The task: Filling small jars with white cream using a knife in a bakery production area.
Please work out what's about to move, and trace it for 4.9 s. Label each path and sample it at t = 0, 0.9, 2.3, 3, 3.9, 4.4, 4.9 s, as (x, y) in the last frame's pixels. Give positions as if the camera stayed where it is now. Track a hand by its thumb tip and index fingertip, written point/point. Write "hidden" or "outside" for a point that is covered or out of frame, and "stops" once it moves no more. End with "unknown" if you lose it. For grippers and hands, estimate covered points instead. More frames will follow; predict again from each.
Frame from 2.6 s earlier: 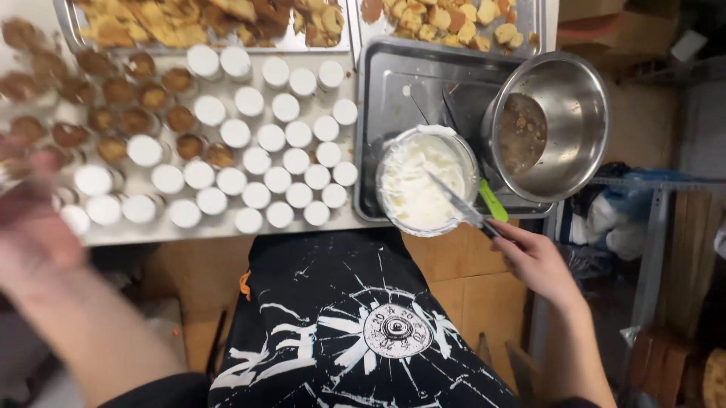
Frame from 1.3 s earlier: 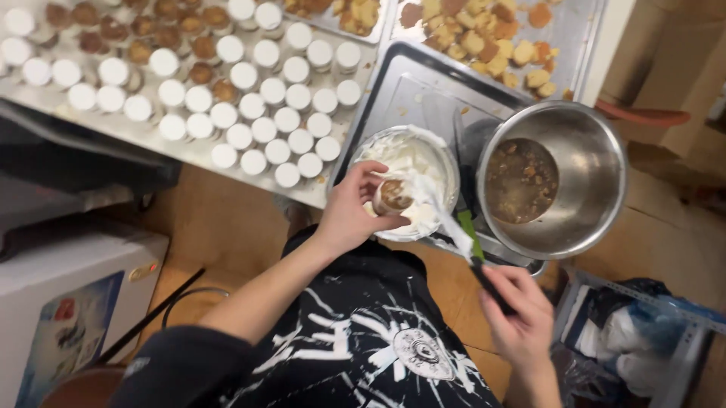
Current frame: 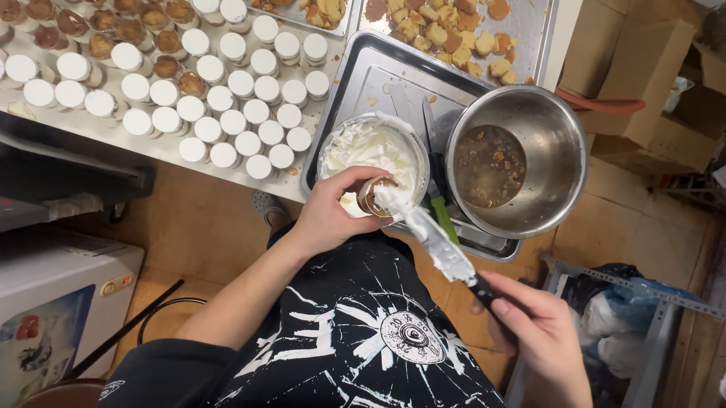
black-handled spreading knife: (451, 261) (462, 263) (433, 207) (391, 210) (441, 240) (449, 252) (449, 248)
small clear jar of layered cake: (378, 196) (378, 199) (324, 180) (327, 174) (372, 193) (378, 198) (367, 193)
left hand: (385, 221)/(385, 176) (382, 227)/(389, 177) (335, 201)/(325, 159) (338, 193)/(327, 153) (374, 223)/(383, 172) (377, 227)/(387, 175) (374, 223)/(374, 172)
right hand: (500, 306)/(484, 275) (512, 303)/(494, 274) (463, 223)/(455, 206) (418, 212)/(404, 207) (475, 285)/(473, 264) (486, 298)/(480, 274) (487, 302)/(480, 273)

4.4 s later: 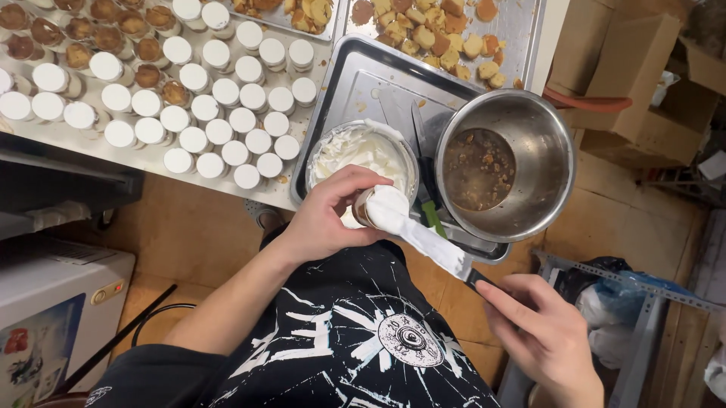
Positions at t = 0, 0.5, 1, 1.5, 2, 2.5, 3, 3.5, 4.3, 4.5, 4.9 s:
black-handled spreading knife: (451, 260) (451, 256) (456, 250) (454, 261) (464, 269) (468, 275) (479, 276) (442, 232) (433, 216) (404, 212) (454, 258)
small clear jar of layered cake: (380, 207) (370, 204) (369, 207) (374, 210) (376, 219) (375, 224) (374, 225) (377, 205) (336, 175) (324, 174) (331, 170)
left hand: (380, 236)/(388, 185) (377, 233)/(376, 183) (382, 223)/(356, 184) (381, 232)/(373, 181) (379, 247)/(383, 196) (376, 253)/(388, 197) (372, 260)/(389, 201) (383, 232)/(363, 185) (346, 199)/(325, 165) (336, 195)/(313, 162) (342, 193)/(319, 160)
right hand: (490, 305)/(484, 282) (491, 310)/(483, 281) (492, 307)/(491, 279) (491, 312)/(485, 286) (506, 318)/(499, 292) (511, 321)/(502, 296) (530, 326)/(515, 300) (472, 287)/(473, 261) (445, 253)/(448, 231) (419, 248)/(417, 231) (462, 296)/(464, 278)

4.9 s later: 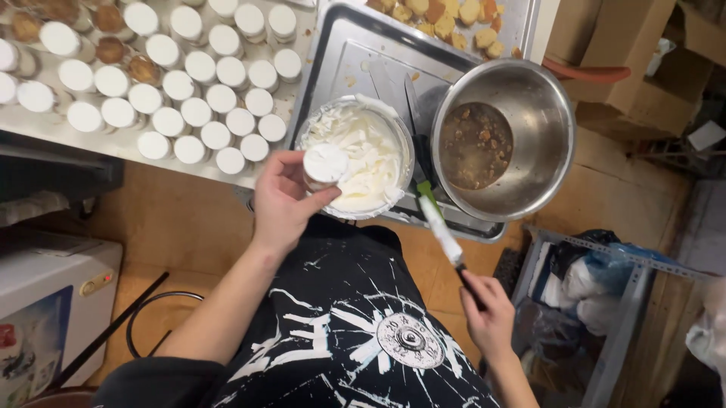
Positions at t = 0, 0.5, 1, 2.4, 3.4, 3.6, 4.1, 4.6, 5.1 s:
black-handled spreading knife: (451, 249) (425, 202) (436, 201) (428, 226) (415, 220) (424, 215) (403, 237) (400, 223) (417, 227)
small clear jar of layered cake: (324, 165) (323, 186) (358, 184) (376, 197) (364, 190) (366, 191) (357, 191) (367, 196) (370, 198)
left hand: (336, 190)/(311, 156) (302, 201)/(345, 170) (378, 204)/(340, 171) (360, 216)/(367, 176) (352, 217)/(352, 168) (355, 216)/(354, 169) (372, 217)/(358, 175) (381, 221)/(355, 186) (383, 221)/(352, 193)
right hand: (460, 288)/(463, 270) (440, 254)/(442, 223) (458, 259)/(454, 226) (443, 271)/(450, 242) (445, 275)/(437, 243) (449, 273)/(445, 241) (440, 289)/(433, 255) (425, 276)/(428, 254) (435, 275)/(438, 249)

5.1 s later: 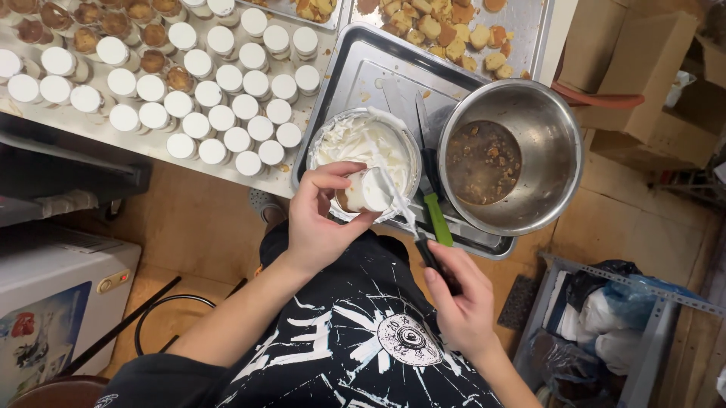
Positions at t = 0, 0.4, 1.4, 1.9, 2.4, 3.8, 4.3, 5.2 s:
black-handled spreading knife: (412, 223) (413, 224) (416, 239) (420, 264) (412, 225) (434, 221) (405, 246) (445, 245)
small clear jar of layered cake: (365, 190) (363, 182) (358, 176) (338, 164) (353, 180) (375, 188) (372, 183) (330, 173)
left hand: (378, 213)/(348, 184) (374, 205)/(346, 172) (375, 199)/(348, 158) (359, 188)/(330, 149) (367, 200)/(341, 162) (387, 210)/(360, 173) (379, 204)/(364, 167) (341, 199)/(325, 162)
right hand: (429, 271)/(431, 244) (436, 281)/(433, 250) (444, 289)/(435, 257) (464, 303)/(445, 279) (435, 274)/(437, 247) (446, 269)/(452, 244) (441, 294)/(433, 269) (459, 283)/(459, 265)

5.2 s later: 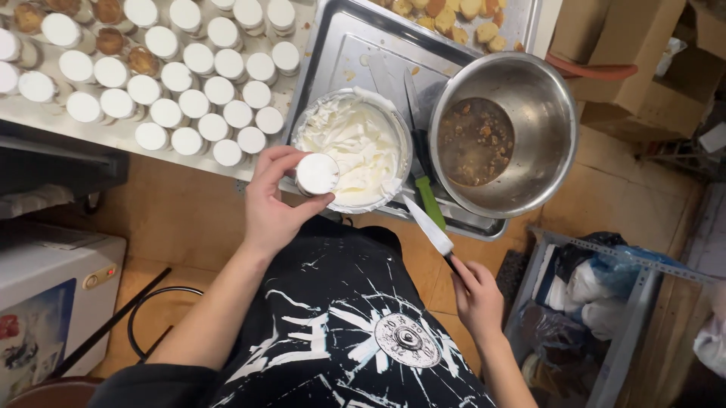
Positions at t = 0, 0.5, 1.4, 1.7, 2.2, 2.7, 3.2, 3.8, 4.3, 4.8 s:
black-handled spreading knife: (439, 239) (415, 179) (424, 154) (430, 171) (457, 202) (431, 222) (385, 209) (370, 201) (374, 212) (403, 203)
small clear jar of layered cake: (316, 175) (236, 180) outside outside outside hidden hidden hidden hidden hidden
small clear jar of layered cake: hidden outside outside outside outside (89, 131) (245, 201) (256, 188) (256, 173) (347, 177)
left hand: (331, 198)/(312, 159) (273, 190)/(243, 151) outside outside outside unknown
right hand: (453, 277)/(454, 259) (417, 230)/(424, 208) (419, 205)/(423, 190) (420, 219)/(425, 199) (457, 228)/(470, 207) (466, 247)/(457, 229) (423, 217)/(416, 209) (396, 207)/(390, 202) (405, 231)/(391, 222) (417, 258)/(426, 233)

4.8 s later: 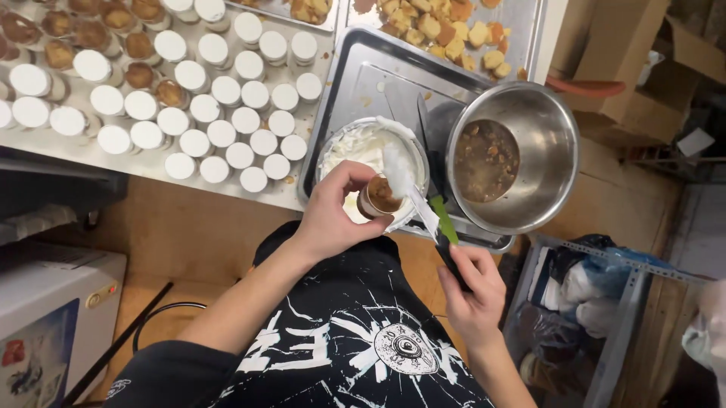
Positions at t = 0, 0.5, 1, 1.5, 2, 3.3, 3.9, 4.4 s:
black-handled spreading knife: (429, 218) (437, 243) (449, 250) (448, 254) (461, 251) (448, 261) (449, 261) (450, 272)
small clear jar of layered cake: (379, 197) (367, 188) (367, 195) (373, 202) (372, 206) (372, 211) (371, 213) (377, 210)
left hand: (387, 220)/(374, 182) (383, 208)/(367, 169) (377, 216)/(368, 177) (380, 226)/(375, 184) (376, 228)/(371, 186) (374, 232)/(370, 187) (372, 240)/(374, 191) (376, 236)/(377, 189)
right hand: (443, 269)/(453, 245) (463, 292)/(468, 271) (481, 301)/(482, 279) (485, 303)/(484, 279) (490, 301)/(495, 279) (477, 313)/(482, 287) (478, 312)/(480, 289) (484, 319)/(485, 297)

